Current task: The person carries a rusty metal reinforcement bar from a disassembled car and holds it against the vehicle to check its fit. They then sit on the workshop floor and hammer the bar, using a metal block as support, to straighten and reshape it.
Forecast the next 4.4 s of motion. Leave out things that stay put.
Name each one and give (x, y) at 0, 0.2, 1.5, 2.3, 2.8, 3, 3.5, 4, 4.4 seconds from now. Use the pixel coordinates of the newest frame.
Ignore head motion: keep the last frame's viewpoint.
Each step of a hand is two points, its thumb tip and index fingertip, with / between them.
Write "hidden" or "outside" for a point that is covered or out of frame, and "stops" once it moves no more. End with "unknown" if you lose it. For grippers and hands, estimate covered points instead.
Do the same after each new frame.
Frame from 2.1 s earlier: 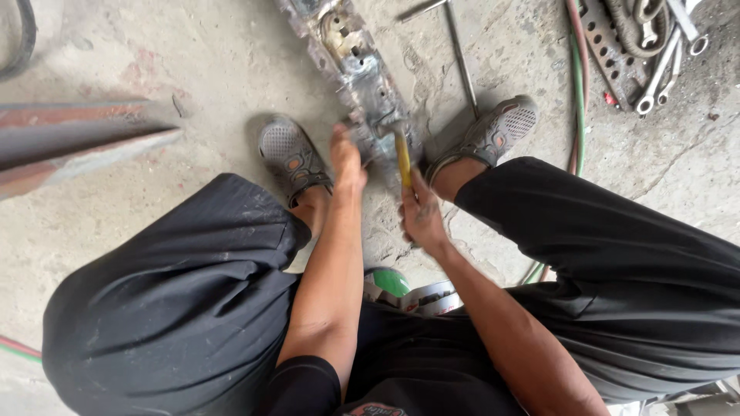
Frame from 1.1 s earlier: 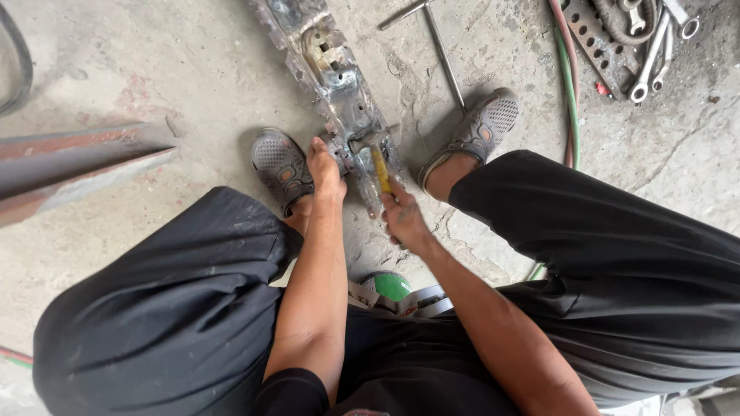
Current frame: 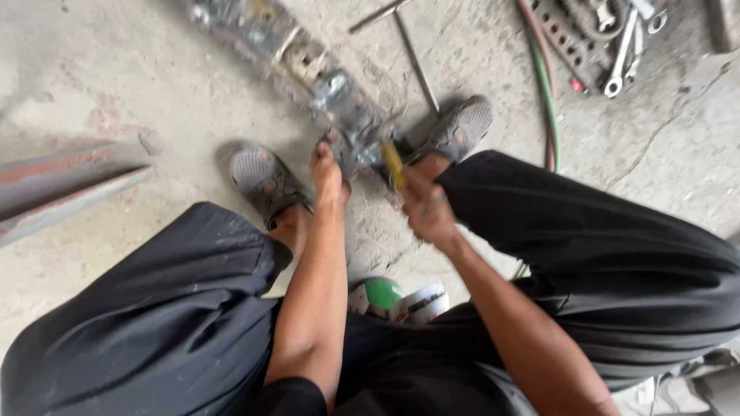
rusty metal reinforcement bar: (298, 52) (298, 54) (296, 42) (299, 49) (293, 49) (292, 43) (297, 50) (287, 51) (269, 37)
yellow-handled hammer: (395, 168) (458, 123) (375, 148) (378, 103) (353, 128) (379, 90) (387, 126) (359, 146) (353, 98)
rectangular metal block with a hole: (340, 153) (342, 155) (314, 131) (302, 117) (293, 116) (309, 120) (314, 126) (310, 127) (287, 101)
left hand: (318, 131)/(325, 125) (319, 132)/(329, 125) (290, 106)/(299, 100) (275, 98)/(286, 90) (269, 86)/(277, 79) (277, 94)/(283, 90) (288, 99)/(295, 94) (282, 98)/(288, 92) (261, 84)/(270, 79)
right hand: (408, 187)/(409, 159) (426, 173)/(441, 145) (381, 162)/(389, 139) (380, 136)/(374, 113) (375, 141)/(375, 121) (374, 124)/(376, 105) (403, 140)/(402, 129) (375, 155)/(384, 130) (355, 125)/(356, 102)

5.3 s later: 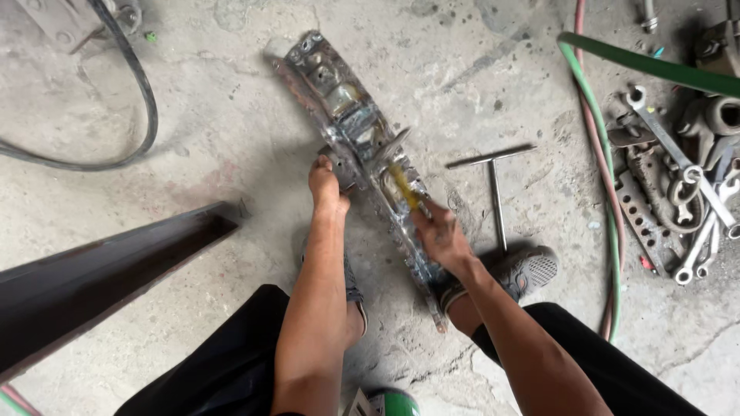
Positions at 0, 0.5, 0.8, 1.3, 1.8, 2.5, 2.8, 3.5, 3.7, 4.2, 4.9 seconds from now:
rusty metal reinforcement bar: (382, 168) (382, 168) (382, 168) (382, 168) (382, 168) (389, 168) (395, 195) (439, 216) (479, 202) (350, 108) (326, 160)
yellow-handled hammer: (406, 190) (395, 162) (380, 170) (355, 126) (454, 194) (457, 233) stops
rectangular metal block with a hole: (340, 168) (337, 160) (329, 155) (301, 122) (326, 168) (349, 184) stops
left hand: (325, 151)/(332, 143) (315, 140)/(326, 134) (310, 136)/(318, 131) (287, 97)/(299, 95) (326, 154)/(317, 150) (401, 220)/(393, 207) (392, 223)/(376, 218) (417, 307)/(411, 290) (421, 299)/(408, 278) (302, 146)/(282, 133) (298, 187)/(287, 192)
right hand: (410, 210)/(409, 192) (400, 185)/(404, 163) (378, 181)/(383, 144) (363, 131)/(362, 109) (452, 221)/(454, 202) (436, 309)/(446, 279) (440, 284)/(468, 253) (449, 333)/(460, 319) (451, 336)/(458, 299) (458, 298)/(462, 273) (367, 212)/(362, 171)

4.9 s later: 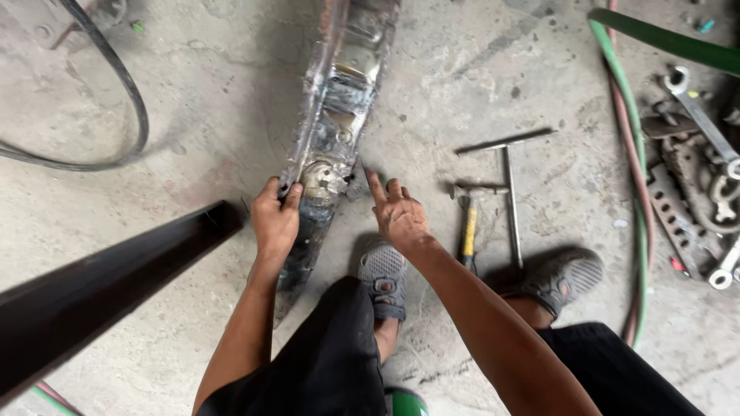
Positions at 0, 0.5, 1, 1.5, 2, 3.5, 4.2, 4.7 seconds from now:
rusty metal reinforcement bar: (328, 156) (323, 163) (387, 147) (377, 153) (349, 157) (381, 158) (381, 160) (377, 154)
yellow-handled hammer: (469, 229) (469, 229) (469, 229) (469, 229) (469, 229) (449, 146) (468, 129) (453, 141)
rectangular metal block with a hole: (361, 181) (388, 130) (441, 117) (441, 117) (415, 120) hidden hidden hidden
left hand: (300, 185)/(289, 191) (297, 188)/(289, 196) (355, 162)/(342, 163) (344, 163)/(330, 170) (316, 176)/(304, 180) (363, 164)/(350, 163) (364, 161)/(351, 158) (361, 160)/(347, 157)
right hand: (373, 209)/(368, 166) (396, 158)/(388, 113) (472, 240)/(488, 218) (470, 225)/(485, 201) (406, 139)/(432, 109) (467, 183)/(468, 154) (476, 176)/(477, 149) (475, 184)/(475, 158)

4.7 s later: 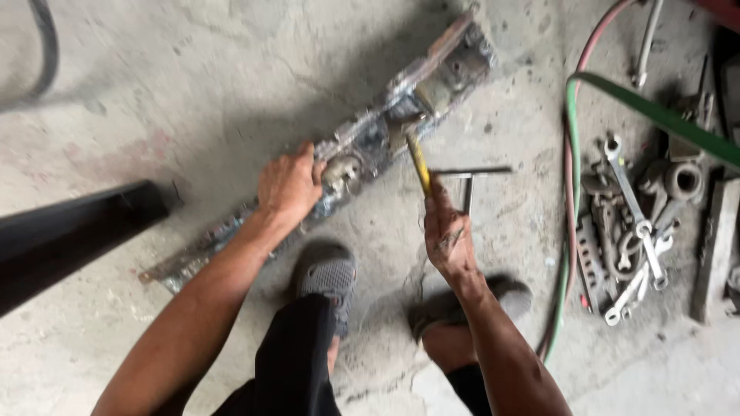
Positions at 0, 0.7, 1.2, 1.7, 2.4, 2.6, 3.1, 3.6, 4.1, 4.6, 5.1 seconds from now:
rusty metal reinforcement bar: (345, 164) (350, 161) (349, 161) (358, 149) (370, 141) stops
yellow-handled hammer: (420, 165) (446, 177) (422, 164) (441, 161) (442, 205) (434, 194) (424, 153) (433, 158) (436, 165) (412, 146) (410, 145)
left hand: (323, 166)/(309, 160) (324, 158)/(310, 153) (327, 158)/(314, 152) (340, 149)/(325, 140) (359, 146)/(339, 126) (356, 144)/(338, 124) (354, 144)/(338, 117) (356, 144)/(337, 129) (361, 142)/(341, 126) (357, 138)/(339, 125) (358, 144)/(342, 128)
right hand: (434, 211)/(437, 185) (445, 211)/(451, 188) (432, 205)/(439, 180) (444, 199)/(446, 180) (441, 238)/(446, 214) (439, 228)/(444, 201) (435, 196)/(442, 162) (436, 188)/(439, 159) (424, 203)/(441, 175) (418, 181)/(425, 150) (426, 184)/(431, 154)

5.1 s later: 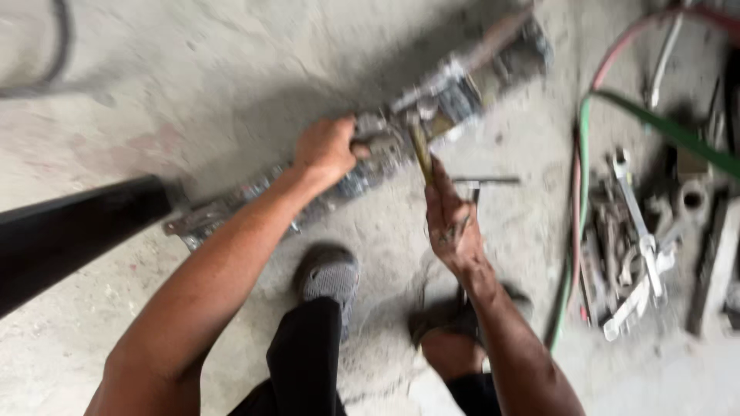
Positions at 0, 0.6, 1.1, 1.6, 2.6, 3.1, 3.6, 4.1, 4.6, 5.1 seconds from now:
rusty metal reinforcement bar: (382, 144) (379, 148) (376, 142) (375, 149) (375, 143) (378, 144) (373, 145) (357, 156) (350, 158) (358, 169)
yellow-handled hammer: (422, 156) (417, 168) (426, 163) (453, 195) (432, 166) (445, 181) (432, 177) (457, 187) (432, 181) (438, 191)
left hand: (368, 151)/(352, 135) (363, 149)/(347, 135) (360, 148)/(343, 134) (358, 150)/(340, 135) (359, 142)/(344, 127) (361, 146)/(344, 132) (355, 144)/(338, 131) (337, 159)/(316, 146) (332, 167)/(310, 152) (340, 176)/(318, 163)
right hand: (435, 195)/(441, 165) (434, 197)/(447, 169) (432, 199)/(443, 170) (450, 231)/(456, 206) (437, 205)/(443, 175) (442, 206)/(453, 176) (439, 214)/(446, 186) (450, 208)/(460, 181) (448, 211)/(457, 181) (450, 224)/(456, 196)

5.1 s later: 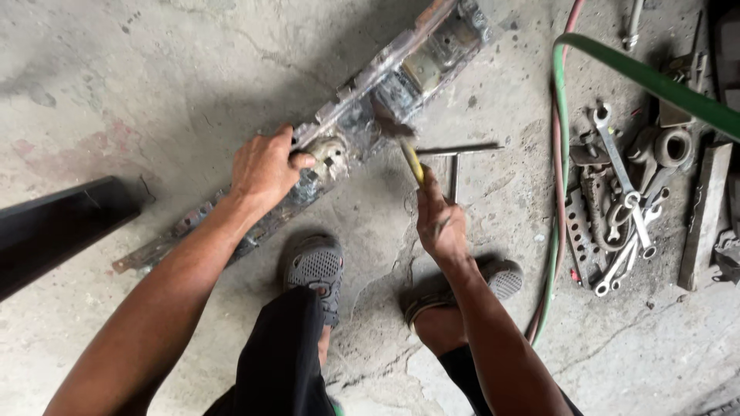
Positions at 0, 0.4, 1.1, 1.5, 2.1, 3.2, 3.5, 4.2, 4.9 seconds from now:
rusty metal reinforcement bar: (331, 148) (327, 147) (295, 183) (294, 179) (271, 131) (284, 117) stops
yellow-handled hammer: (414, 163) (413, 151) (434, 187) (395, 165) (433, 182) (515, 34) (432, 37) (395, 78) (457, 91)
left hand: (312, 157)/(288, 145) (310, 155)/(287, 146) (273, 197)/(248, 186) (272, 194)/(245, 188) (244, 147)/(217, 148) (262, 125)/(239, 122) stops
right hand: (428, 196)/(432, 166) (426, 190)/(426, 166) (436, 216)/(445, 188) (408, 200)/(410, 167) (423, 211)/(437, 186) (452, 132)/(484, 90) (436, 108)/(450, 76) (416, 116)/(428, 80) (422, 117)/(435, 82)

